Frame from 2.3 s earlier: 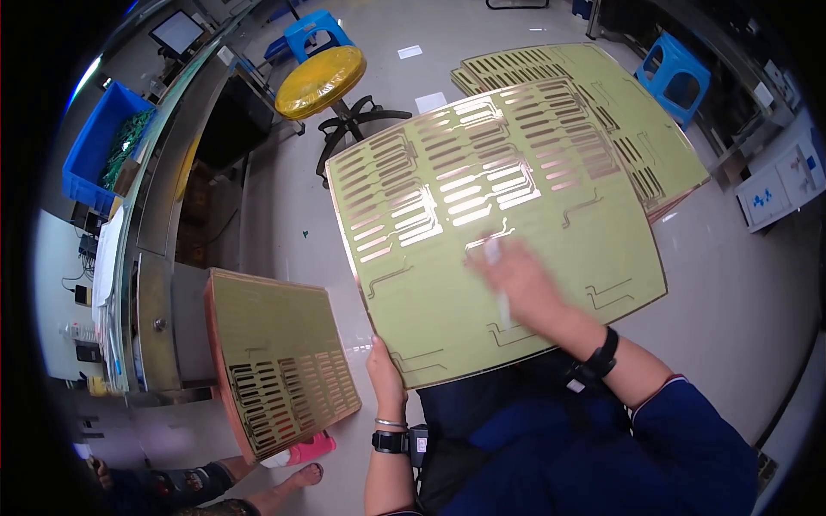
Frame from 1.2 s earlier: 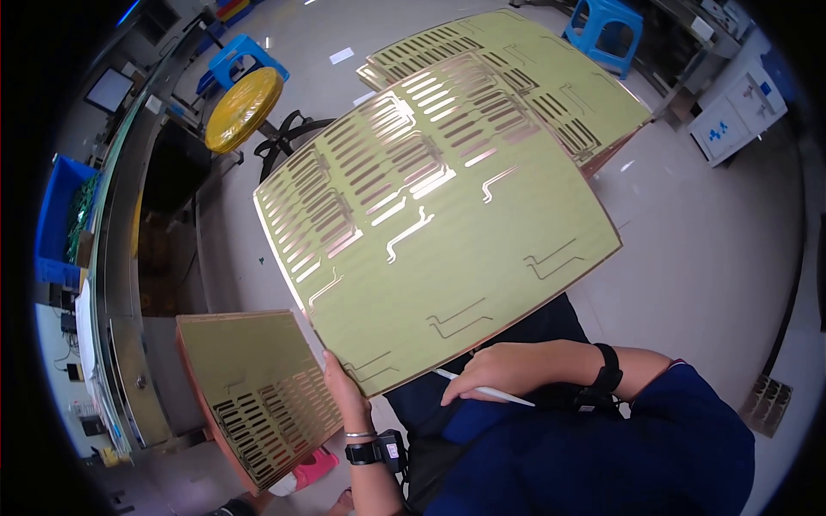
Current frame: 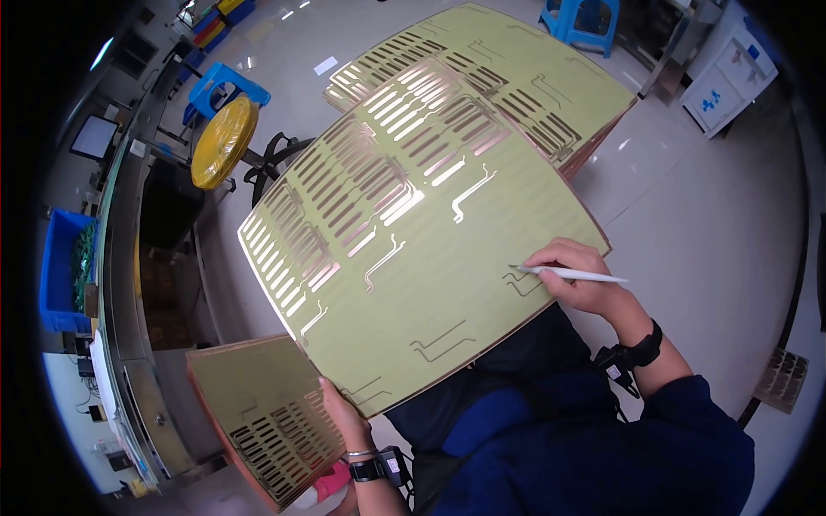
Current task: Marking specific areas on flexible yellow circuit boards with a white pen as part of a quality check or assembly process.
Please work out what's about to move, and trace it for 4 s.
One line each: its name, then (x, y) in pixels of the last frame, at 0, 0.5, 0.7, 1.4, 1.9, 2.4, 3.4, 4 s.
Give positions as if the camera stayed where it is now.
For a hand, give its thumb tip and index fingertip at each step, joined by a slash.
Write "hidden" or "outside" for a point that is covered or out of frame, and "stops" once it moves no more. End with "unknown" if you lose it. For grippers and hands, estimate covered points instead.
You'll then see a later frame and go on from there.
white pen: (569, 273) (560, 292) stops
right hand: (547, 268)/(534, 259) (538, 292)/(529, 283) stops

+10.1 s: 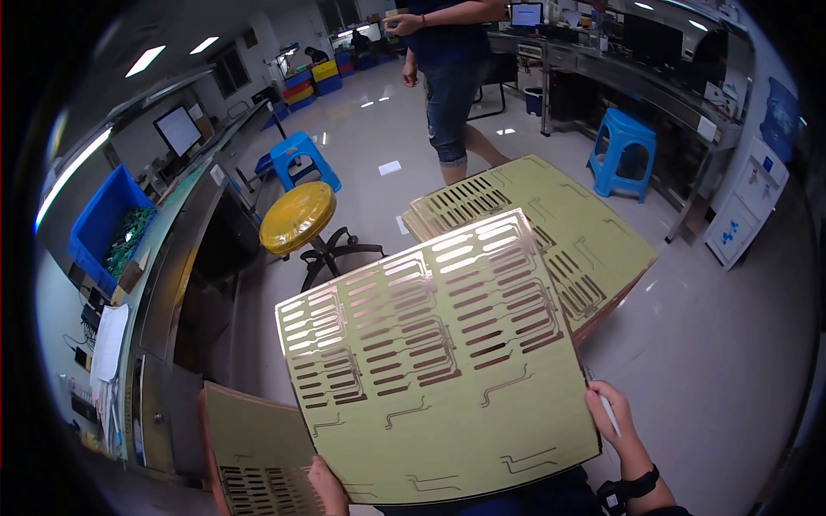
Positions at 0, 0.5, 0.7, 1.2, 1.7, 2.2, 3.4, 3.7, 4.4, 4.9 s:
yellow circuit board with copper traces: (417, 370) (452, 373) (453, 382) stops
white pen: (605, 404) (629, 402) (623, 411) (617, 420) (591, 361) (555, 362) (532, 318) stops
left hand: (315, 455)/(331, 451) (338, 454)/(357, 450) (338, 457)/(356, 457) (312, 425)/(325, 432) (323, 405)/(341, 411) (322, 404)/(335, 418) stops
right hand: (588, 394)/(582, 390) (617, 383)/(609, 389) (613, 394)/(604, 402) (611, 399)/(601, 407) (586, 349)/(581, 326) (537, 355)/(535, 343) (516, 309)/(512, 295) stops

